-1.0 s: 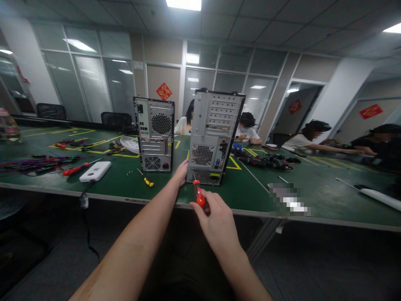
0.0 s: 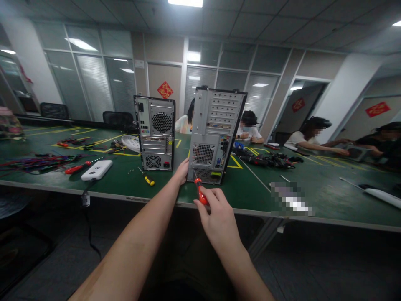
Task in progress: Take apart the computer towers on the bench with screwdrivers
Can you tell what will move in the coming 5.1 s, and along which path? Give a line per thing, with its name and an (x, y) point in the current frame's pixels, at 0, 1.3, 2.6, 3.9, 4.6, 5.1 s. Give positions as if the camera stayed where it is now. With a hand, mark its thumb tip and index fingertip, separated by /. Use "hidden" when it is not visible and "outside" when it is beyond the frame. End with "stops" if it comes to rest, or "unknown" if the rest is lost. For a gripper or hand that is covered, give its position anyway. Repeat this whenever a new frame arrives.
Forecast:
right hand: (199, 200)/(197, 190) (197, 199)/(198, 186) (200, 203)/(193, 191) (198, 204)/(189, 192) stops

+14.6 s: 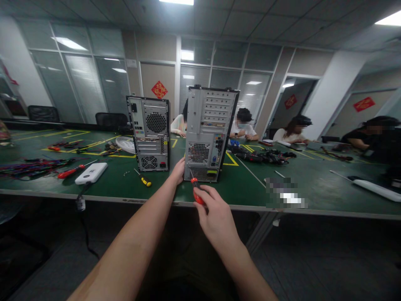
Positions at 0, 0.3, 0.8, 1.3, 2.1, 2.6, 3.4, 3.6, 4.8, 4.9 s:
right hand: (198, 201)/(192, 190) (194, 200)/(191, 189) (191, 201)/(191, 190) (192, 200)/(189, 189) (189, 202)/(188, 189) (191, 201)/(189, 189) (199, 201)/(189, 192) (195, 201)/(191, 189) stops

